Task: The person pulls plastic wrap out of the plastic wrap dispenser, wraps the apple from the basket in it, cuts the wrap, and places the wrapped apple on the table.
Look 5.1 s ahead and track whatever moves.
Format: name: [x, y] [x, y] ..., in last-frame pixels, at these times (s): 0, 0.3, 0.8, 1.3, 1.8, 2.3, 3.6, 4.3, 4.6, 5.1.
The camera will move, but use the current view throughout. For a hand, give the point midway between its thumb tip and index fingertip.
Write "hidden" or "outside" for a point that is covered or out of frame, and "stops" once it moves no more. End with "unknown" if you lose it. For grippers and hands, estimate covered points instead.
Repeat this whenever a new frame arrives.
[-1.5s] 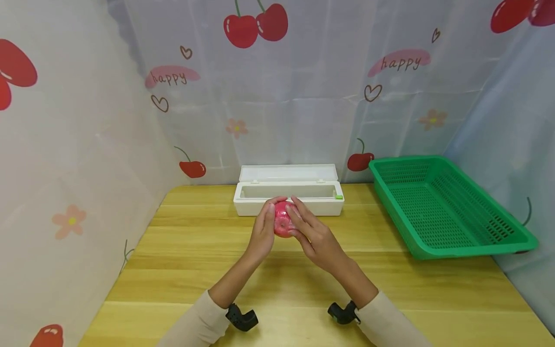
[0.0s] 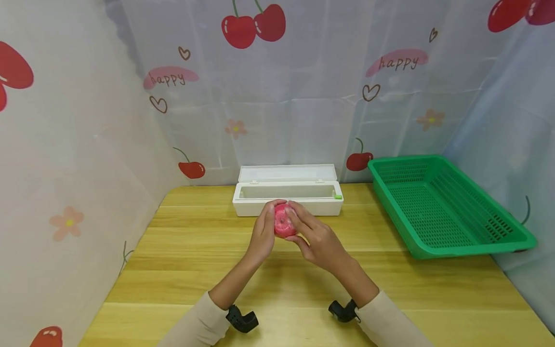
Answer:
left hand: [282, 204] [281, 203] [283, 204] [282, 205] [279, 203] [283, 201] [290, 205] stops
right hand: [288, 225] [287, 227] [288, 226] [288, 226] [286, 231] [294, 221] [296, 218] [297, 217] [299, 216] [300, 213]

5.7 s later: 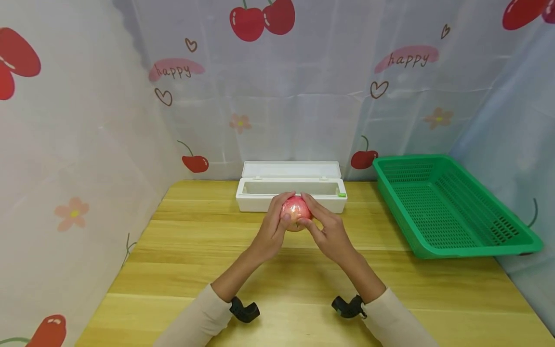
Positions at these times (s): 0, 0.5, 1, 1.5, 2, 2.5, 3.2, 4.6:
red apple in plastic wrap: [295, 212] [294, 213] [294, 215] [293, 215] [299, 213] [298, 223] [295, 231] [295, 238]
left hand: [296, 203] [292, 200] [292, 200] [287, 196] [295, 207] [295, 215] [293, 226] [287, 224]
right hand: [303, 209] [302, 210] [301, 208] [300, 215] [306, 213] [305, 221] [301, 229] [304, 231]

